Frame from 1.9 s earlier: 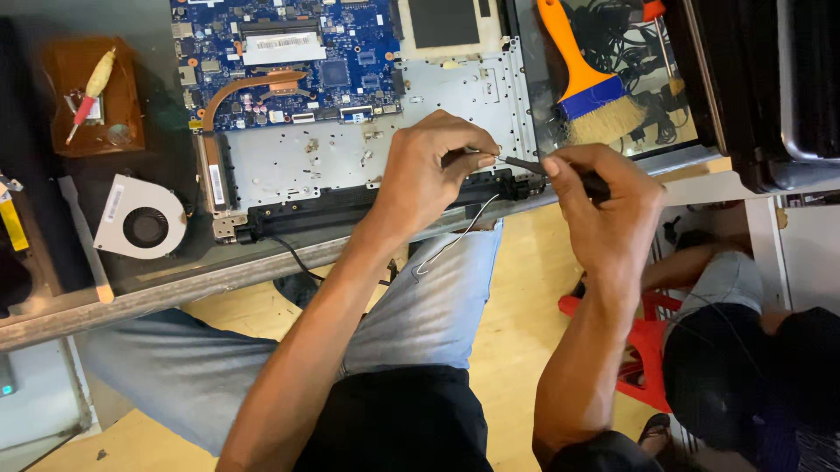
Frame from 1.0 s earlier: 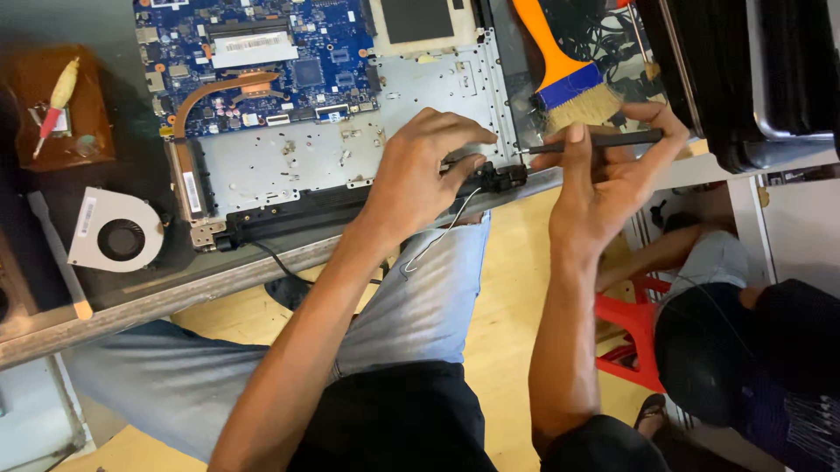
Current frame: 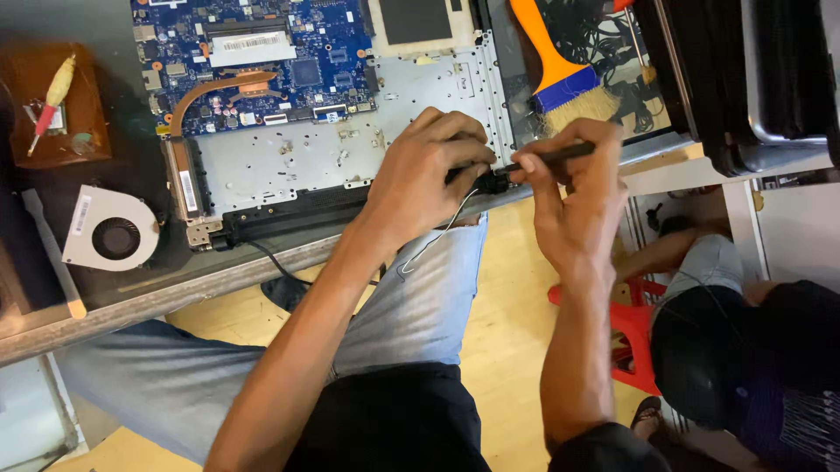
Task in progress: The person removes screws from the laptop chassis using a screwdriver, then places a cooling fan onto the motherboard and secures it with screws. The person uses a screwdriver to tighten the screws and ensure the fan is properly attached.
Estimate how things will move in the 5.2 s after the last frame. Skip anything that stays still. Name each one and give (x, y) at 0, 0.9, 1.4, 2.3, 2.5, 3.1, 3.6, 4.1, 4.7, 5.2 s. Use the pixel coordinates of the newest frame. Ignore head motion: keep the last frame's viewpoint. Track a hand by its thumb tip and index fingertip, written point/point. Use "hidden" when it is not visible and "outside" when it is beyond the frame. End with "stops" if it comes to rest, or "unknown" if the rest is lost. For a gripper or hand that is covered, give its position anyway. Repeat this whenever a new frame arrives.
slim black screwdriver: (550, 157) (553, 154) (525, 163) hidden hidden hidden hidden (520, 163) (508, 168) (509, 170)
right hand: (524, 154)/(559, 142) (522, 150)/(562, 136) (543, 148)/(559, 159) (515, 170)/(515, 135) (508, 148)/(522, 146) (522, 162)/(514, 144) (526, 155)/(517, 157) (520, 134)/(550, 148) (526, 157)/(541, 150) (521, 168)/(532, 172)

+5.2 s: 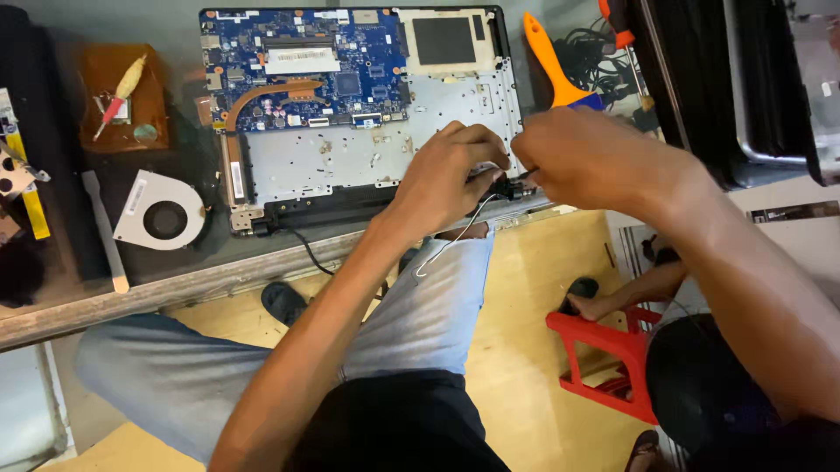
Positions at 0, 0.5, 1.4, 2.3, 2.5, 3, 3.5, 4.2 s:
left hand: (496, 176)/(502, 171) (535, 178)/(530, 169) (528, 179)/(538, 174) (543, 175)/(535, 175) (538, 170)/(538, 173) (515, 171)/(529, 169) (496, 169)/(520, 169) (499, 167)/(527, 164)
right hand: (536, 173)/(545, 178) (537, 139)/(557, 155) (568, 171)/(536, 158) (546, 149)/(552, 162) (526, 162)/(533, 150) (533, 174)/(544, 171) (534, 160)/(545, 151) (528, 160)/(547, 147)

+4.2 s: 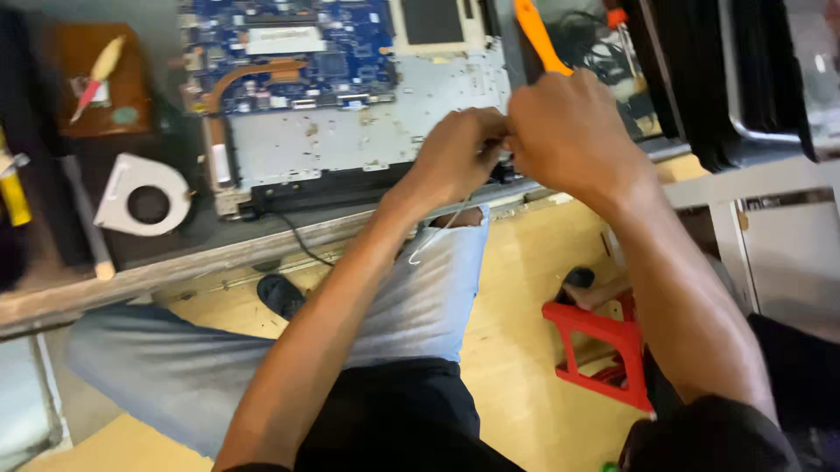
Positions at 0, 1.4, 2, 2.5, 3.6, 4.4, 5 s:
silver laptop cooling fan: (143, 197) (100, 197) (62, 290) (176, 229) (256, 140) (252, 150) (256, 147)
slim black screwdriver: hidden (362, 156) (122, 213) (130, 212) stops
left hand: (488, 149)/(516, 146) (151, 210)/(51, 188) (91, 326)/(6, 302) (221, 252)/(125, 230) (200, 193)/(209, 157) (208, 197)/(221, 166) (220, 190)/(228, 164)
right hand: (517, 141)/(537, 128) (352, 138)/(356, 149) (125, 222)/(109, 216) (212, 254)/(227, 190) (277, 112)/(280, 112) (264, 114)/(278, 121) (257, 109)/(273, 110)

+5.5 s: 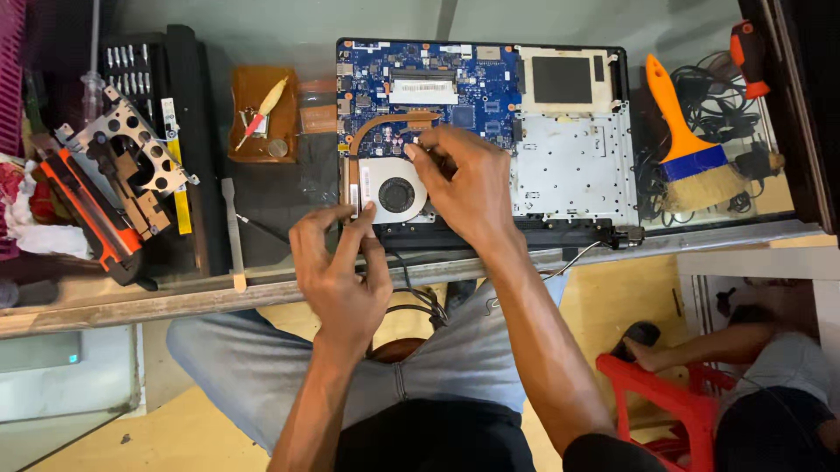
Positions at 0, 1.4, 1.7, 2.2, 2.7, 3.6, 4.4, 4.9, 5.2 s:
silver laptop cooling fan: (391, 190) (390, 191) (391, 190) (396, 179) (430, 196) (413, 160) (392, 188) (398, 195) (395, 189)
left hand: (359, 225)/(377, 211) (387, 221)/(384, 192) (404, 220)/(382, 192) (406, 217)/(348, 174) (410, 199)/(390, 137) (432, 191)/(368, 153) (408, 223)/(384, 154) (406, 233)/(397, 178) (402, 225)/(394, 175)
right hand: (415, 145)/(416, 142) (414, 151)/(418, 129) (416, 145)/(414, 131) (424, 131)/(406, 117) (445, 129)/(443, 122) (465, 100)/(472, 83) (415, 121)/(404, 119) (434, 109)/(417, 105) (430, 108)/(417, 109)

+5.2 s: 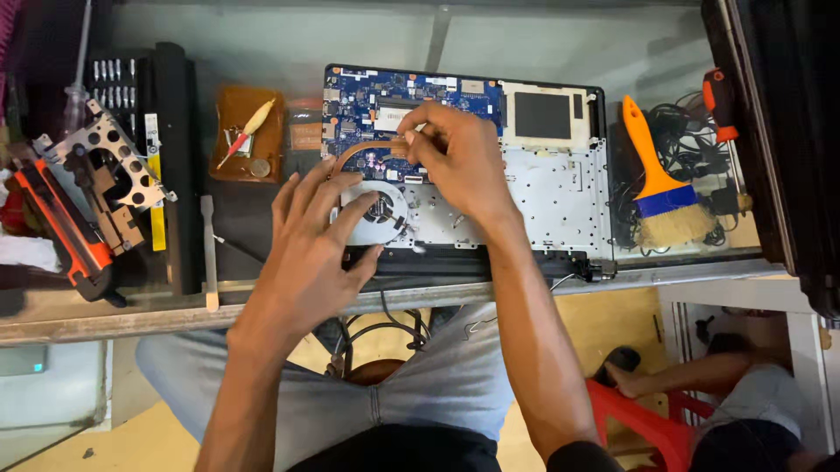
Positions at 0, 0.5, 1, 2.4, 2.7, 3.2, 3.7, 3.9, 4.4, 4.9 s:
left hand: (379, 248)/(374, 199) (377, 249)/(376, 198) (366, 246)/(383, 206) (377, 257)/(370, 186) (375, 251)/(341, 168) (379, 251)/(363, 191) (380, 255)/(362, 175) (375, 251)/(353, 172) (315, 220)/(314, 176) (320, 229)/(343, 203)
right hand: (413, 135)/(399, 136) (412, 137)/(399, 135) (411, 136)/(396, 135) (414, 257)/(408, 242) (430, 242)/(422, 238) (426, 241)/(420, 239) (427, 233)/(419, 231) (425, 225)/(416, 225) (426, 225)/(418, 227) (431, 214)/(419, 208)

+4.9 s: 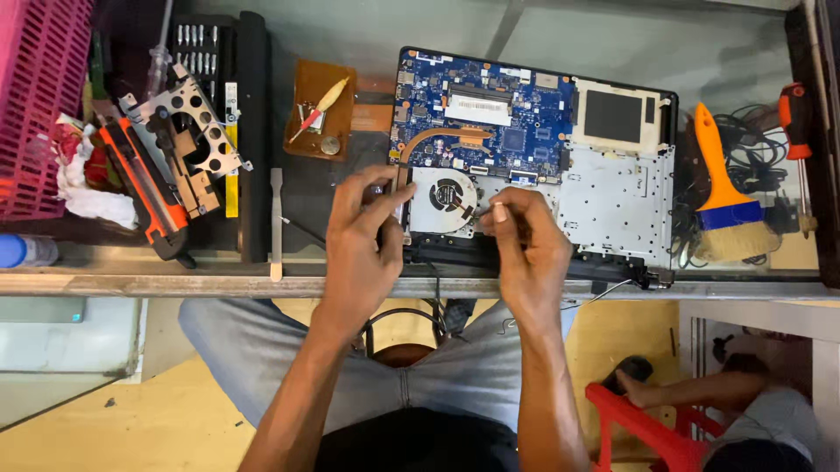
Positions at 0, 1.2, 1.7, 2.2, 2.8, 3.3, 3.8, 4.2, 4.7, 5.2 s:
left hand: (387, 213)/(415, 190) (382, 209)/(403, 162) (381, 207)/(404, 162) (378, 207)/(402, 168) (384, 206)/(409, 176) (407, 205)/(416, 180) (414, 214)/(431, 185) (427, 217)/(433, 185) (423, 213)/(431, 183) (422, 211)/(429, 181)
right hand: (500, 209)/(489, 202) (502, 212)/(496, 207) (467, 217)/(496, 172) (476, 219)/(488, 192) (480, 211)/(453, 203) (457, 211)/(445, 204) (532, 200)/(517, 188) (512, 190)/(512, 175) (491, 170)/(478, 158) (480, 186)/(478, 166)

